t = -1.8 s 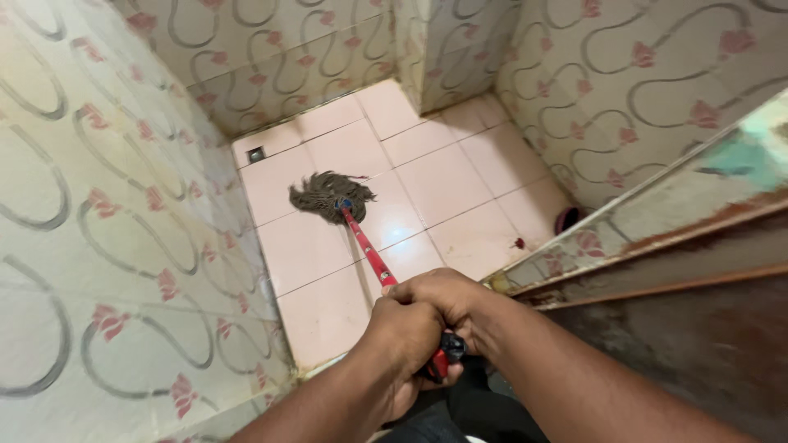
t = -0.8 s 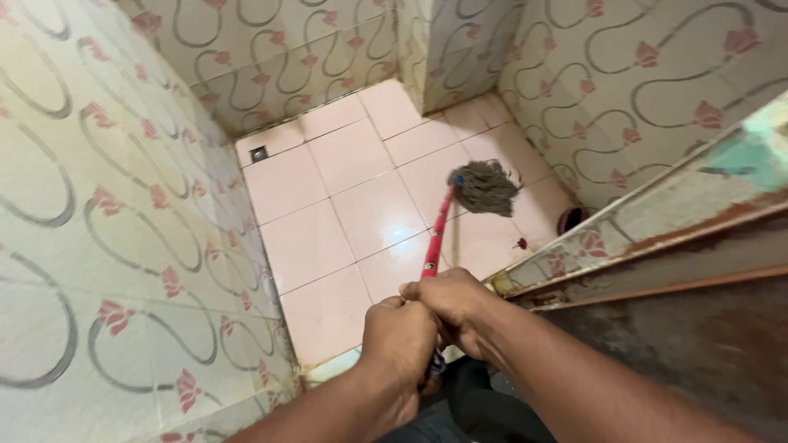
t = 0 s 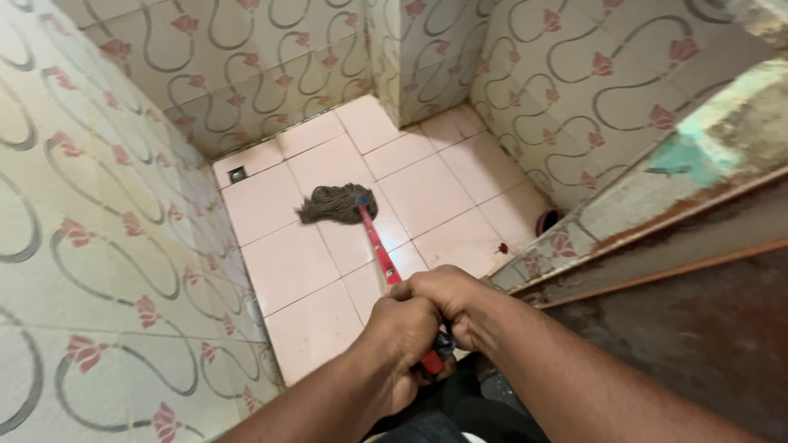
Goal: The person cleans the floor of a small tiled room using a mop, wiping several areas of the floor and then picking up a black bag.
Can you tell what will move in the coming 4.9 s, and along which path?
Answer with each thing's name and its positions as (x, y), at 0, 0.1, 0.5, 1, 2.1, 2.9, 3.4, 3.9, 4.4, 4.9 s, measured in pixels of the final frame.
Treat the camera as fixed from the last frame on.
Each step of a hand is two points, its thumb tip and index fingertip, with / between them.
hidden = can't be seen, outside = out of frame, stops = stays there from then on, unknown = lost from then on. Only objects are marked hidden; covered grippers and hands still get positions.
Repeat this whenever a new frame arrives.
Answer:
red-handled string mop: (374, 237) (413, 229) (500, 242) (343, 244) (488, 237) (286, 289) (394, 241) (458, 244) (323, 272) (324, 264)
left hand: (435, 316)/(440, 310) (453, 313)/(458, 313) (462, 328)/(469, 334) (376, 338)/(376, 328) (460, 328)/(459, 318) (377, 353)/(379, 342) (426, 326)/(429, 321) (430, 339)/(431, 333) (389, 354)/(390, 359) (435, 308)/(372, 278)
right hand: (393, 288)/(397, 307) (412, 277)/(414, 294) (443, 285)/(438, 304) (341, 315)/(346, 330) (439, 277)/(433, 297) (318, 347)/(330, 360) (388, 294)/(391, 314) (408, 291)/(411, 314) (333, 334)/(343, 346) (388, 255)/(368, 275)

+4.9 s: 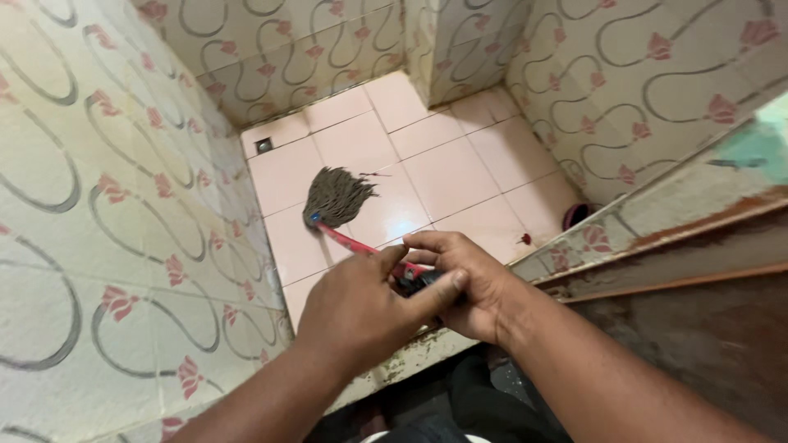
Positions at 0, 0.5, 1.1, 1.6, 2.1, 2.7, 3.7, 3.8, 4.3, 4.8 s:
red-handled string mop: (347, 241) (361, 206) (459, 176) (414, 240) (439, 199) (421, 111) (456, 250) (455, 249) (452, 227) (445, 233)
left hand: (461, 294)/(394, 259) (435, 271)/(427, 218) (443, 216)/(421, 221) (425, 264)/(405, 270) (460, 216)/(443, 217) (489, 212)/(500, 187) (385, 267)/(415, 286) (368, 262)/(398, 280) (390, 233)/(418, 287) (401, 293)/(396, 302)
right hand: (413, 236)/(390, 256) (438, 215)/(450, 227) (451, 152)/(460, 161) (419, 169)/(419, 202) (444, 85)/(466, 140) (377, 111)/(399, 157) (336, 322)/(348, 308) (341, 329)/(346, 308) (394, 325)/(407, 270) (438, 282)/(453, 254)

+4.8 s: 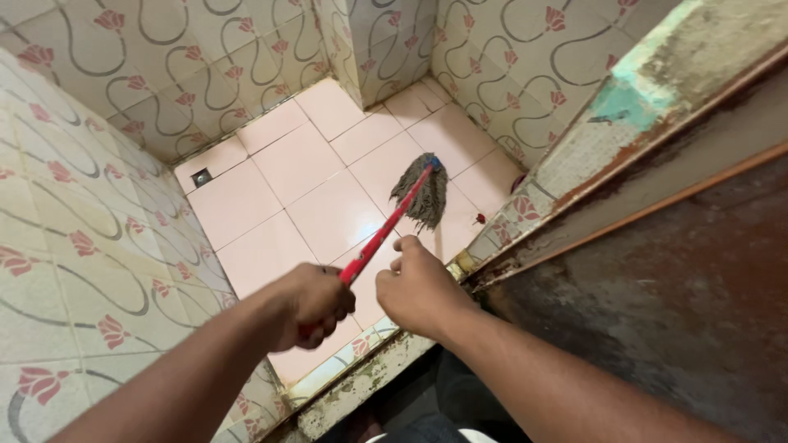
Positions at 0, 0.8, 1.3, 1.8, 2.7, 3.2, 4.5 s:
red-handled string mop: (388, 226) (450, 251) (410, 216) (386, 228) (319, 242) (279, 274) (296, 257)
left hand: (356, 294)/(352, 304) (378, 338)/(376, 335) (337, 299)/(331, 290) (376, 301)/(383, 307) (352, 309)/(350, 314) (345, 314)/(353, 299) (352, 329)/(350, 330)
right hand: (386, 276)/(400, 246) (393, 274)/(389, 279) (358, 239)/(355, 252) (364, 270)/(368, 286) (317, 286)/(328, 306) (308, 293)/(314, 312) (308, 317)/(315, 329)

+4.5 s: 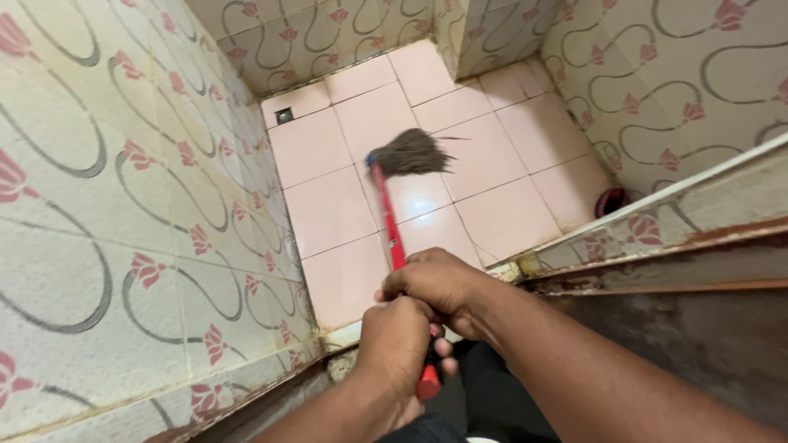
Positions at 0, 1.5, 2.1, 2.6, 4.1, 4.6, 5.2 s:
red-handled string mop: (390, 221) (457, 213) (351, 253) (368, 236) (496, 192) (497, 186) (461, 182)
left hand: (433, 312)/(432, 312) (449, 306)/(441, 306) (427, 295)/(444, 324) (448, 266)/(433, 254) (490, 197)/(466, 194) (505, 256)/(510, 214) (432, 260)/(480, 204)
right hand: (386, 285)/(389, 299) (421, 264)/(418, 281) (407, 276)/(400, 287) (465, 237)/(471, 249) (588, 126)/(589, 182) (520, 223)/(534, 204) (463, 275)/(476, 285)

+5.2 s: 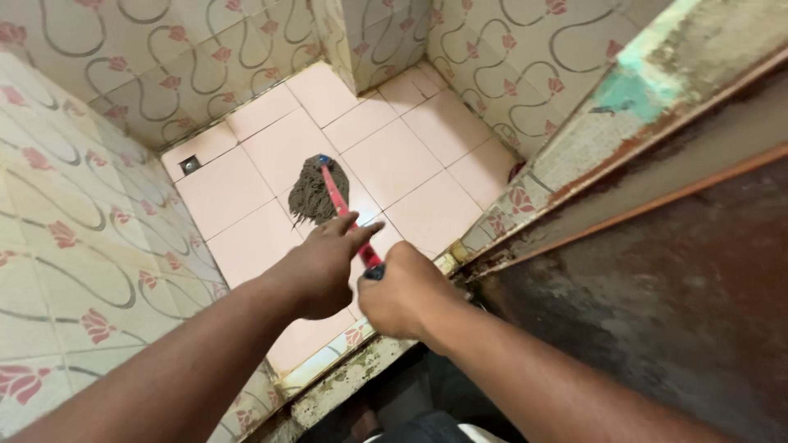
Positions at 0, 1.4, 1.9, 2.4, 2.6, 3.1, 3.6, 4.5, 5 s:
red-handled string mop: (339, 203) (249, 294) (366, 214) (329, 226) (277, 265) (286, 263) (393, 202) (232, 283) (356, 210)
left hand: (345, 280)/(376, 215) (333, 284)/(341, 290) (392, 254)/(394, 269) (354, 287)/(358, 295) (324, 311)/(330, 313) (361, 266)/(357, 274) (390, 252)/(386, 267) (301, 302)/(289, 304) (371, 247)/(357, 249)
right hand: (364, 288)/(383, 292) (325, 314)/(341, 349) (362, 292)/(367, 303) (328, 367)/(340, 369) (318, 400)/(326, 401) (356, 320)/(367, 330) (333, 313)/(336, 323) (266, 372)/(293, 383) (319, 303)/(330, 326)

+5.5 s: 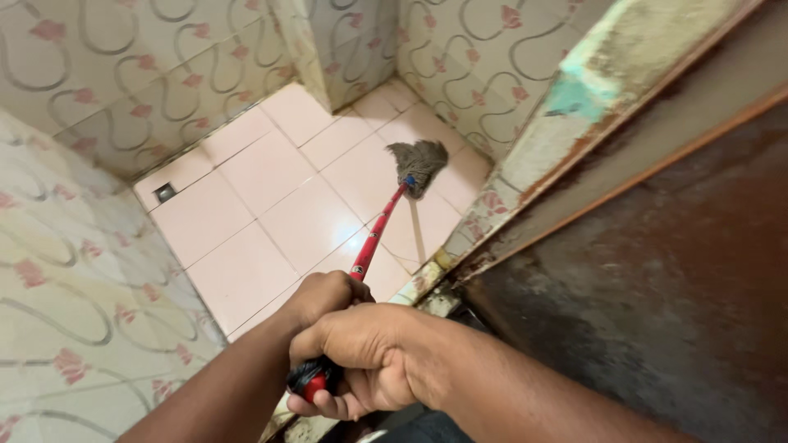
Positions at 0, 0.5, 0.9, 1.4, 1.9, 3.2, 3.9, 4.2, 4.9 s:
red-handled string mop: (378, 229) (251, 287) (254, 297) (344, 230) (348, 251) (322, 222) (268, 230) (210, 324) (217, 260)
left hand: (358, 289)/(369, 305) (290, 326)/(296, 326) (323, 310)/(321, 314) (362, 279)/(370, 294) (336, 330)/(345, 330) (341, 192)/(346, 202) (304, 270)/(301, 255) (287, 289)/(288, 315) (289, 256)/(295, 269)
right hand: (293, 358)/(302, 373) (253, 409)/(273, 417) (317, 353)/(333, 376) (338, 339)/(339, 352) (274, 388)/(277, 399) (338, 235)/(336, 252) (288, 304)/(304, 325) (290, 312)/(317, 324) (285, 291)/(288, 297)

